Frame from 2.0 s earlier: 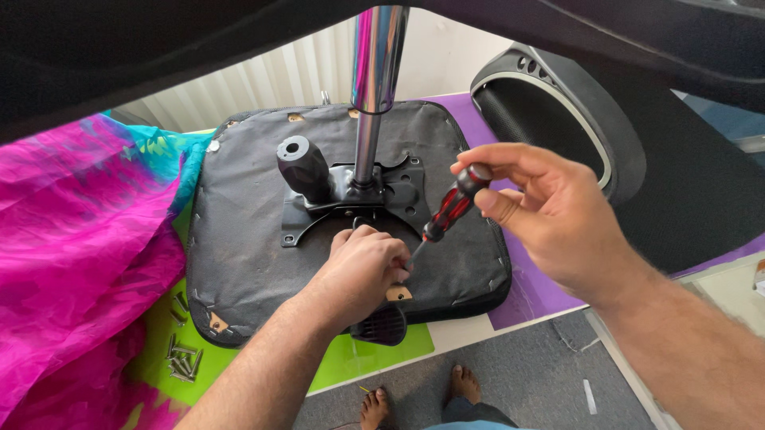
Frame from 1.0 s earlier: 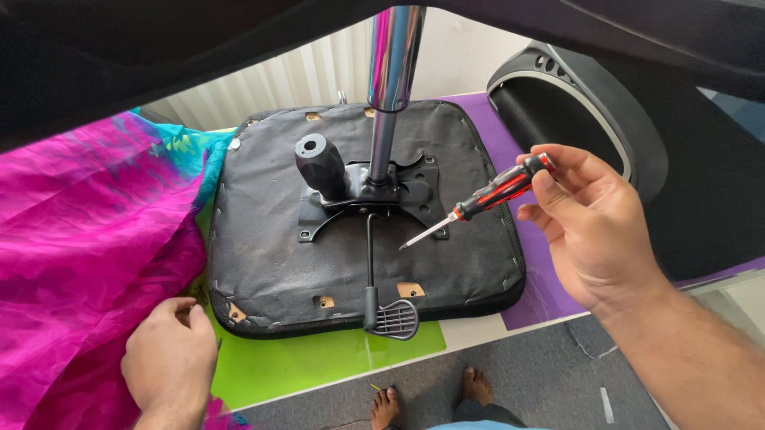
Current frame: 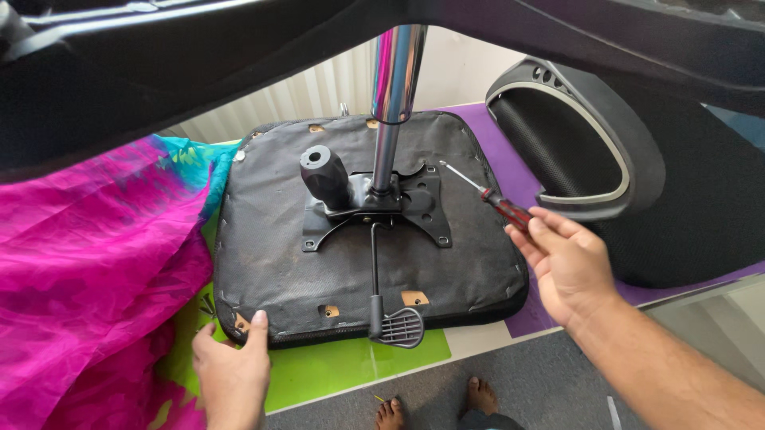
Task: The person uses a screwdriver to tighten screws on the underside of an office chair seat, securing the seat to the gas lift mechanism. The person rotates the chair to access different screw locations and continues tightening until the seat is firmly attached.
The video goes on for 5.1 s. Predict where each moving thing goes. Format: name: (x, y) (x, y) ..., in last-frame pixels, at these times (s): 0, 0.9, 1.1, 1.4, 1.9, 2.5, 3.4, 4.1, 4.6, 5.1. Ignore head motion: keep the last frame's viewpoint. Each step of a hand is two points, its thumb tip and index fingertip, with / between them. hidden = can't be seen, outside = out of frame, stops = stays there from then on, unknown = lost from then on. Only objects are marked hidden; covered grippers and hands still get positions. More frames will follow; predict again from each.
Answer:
red and black screwdriver: (496, 201) (523, 215) (535, 232) (530, 240) hidden hidden hidden hidden hidden (549, 245)
office chair seat with gas lift and wheeled base: (372, 225) (370, 227) (369, 226) (370, 227) (371, 226) (367, 230) (366, 233) (366, 234) (370, 229) (403, 284)
left hand: (262, 314)/(204, 327) (272, 314)/(228, 326) (271, 313)/(227, 325) (272, 311)/(231, 323) (276, 313)/(246, 334) (292, 317)/(251, 327) (281, 322)/(247, 331) (268, 306)/(233, 319) (323, 307)/(294, 315) (343, 345)/(279, 328)
right hand: (537, 220)/(530, 211) (525, 246)/(534, 240) (540, 258)/(552, 253) (535, 256)/(551, 241) (479, 248)/(519, 216) (408, 237)/(410, 181) (452, 206)/(507, 192) (457, 212)/(519, 210) (480, 226)/(489, 231) (475, 270)/(479, 276)

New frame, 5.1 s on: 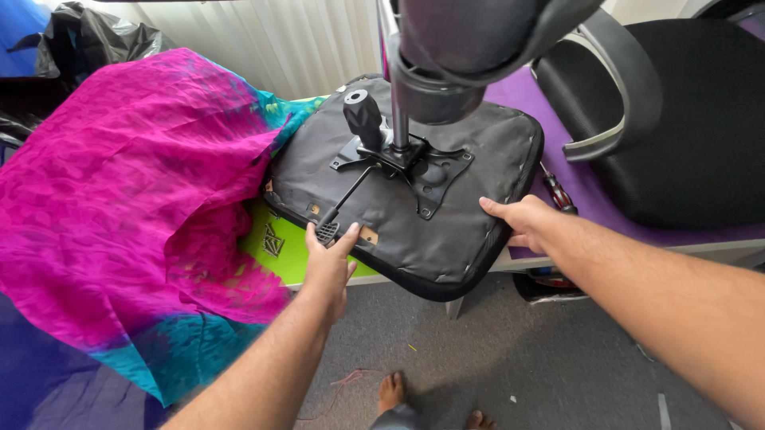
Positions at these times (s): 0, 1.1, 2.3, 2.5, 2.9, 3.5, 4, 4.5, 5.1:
red and black screwdriver: (556, 191) (556, 191) (556, 191) (556, 191) (556, 191) (556, 191) (556, 191) (550, 167) (562, 150)
office chair seat with gas lift and wheeled base: (400, 182) (398, 182) (406, 175) (405, 174) (396, 178) (398, 177) (388, 177) (417, 150) (417, 150)
left hand: (353, 228)/(314, 222) (318, 222)/(280, 223) (305, 248)/(275, 223) (300, 241)/(275, 219) (345, 241)/(305, 215) (341, 250)/(302, 214) (342, 249)/(307, 210) (371, 228)/(335, 204) (509, 173)/(487, 180)
right hand: (482, 199)/(491, 212) (473, 227)/(495, 256) (474, 235)/(502, 192) (475, 240)/(502, 197) (483, 255)/(488, 208) (492, 264)/(479, 226) (511, 207)/(510, 192) (542, 197)/(549, 169) (541, 187)/(539, 147)

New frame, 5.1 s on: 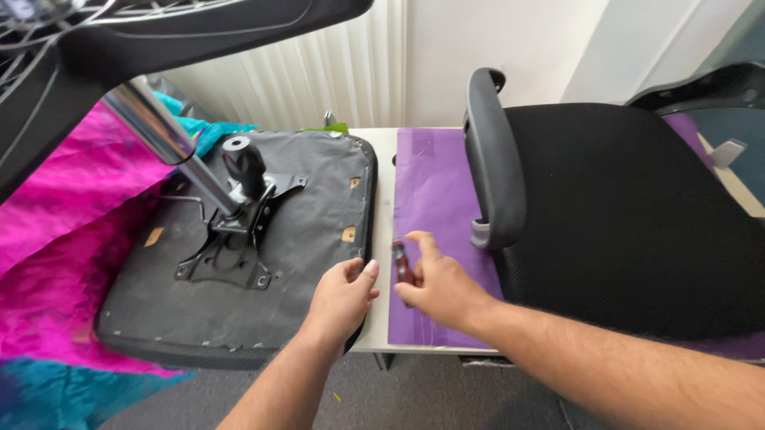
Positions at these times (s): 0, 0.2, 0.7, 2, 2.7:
red and black screwdriver: (402, 265) (363, 275) (297, 249) (293, 276) (293, 276)
black chair backrest with armrests: (616, 217) (616, 217) (616, 217) (597, 180) (577, 149)
left hand: (375, 265)/(364, 263) (358, 260)/(368, 264) (313, 259)/(297, 252) (442, 231)/(439, 234) (561, 185)/(515, 145)
right hand: (401, 289)/(413, 238) (370, 311)/(376, 257) (428, 193)/(427, 162) (619, 42)/(612, 17) outside

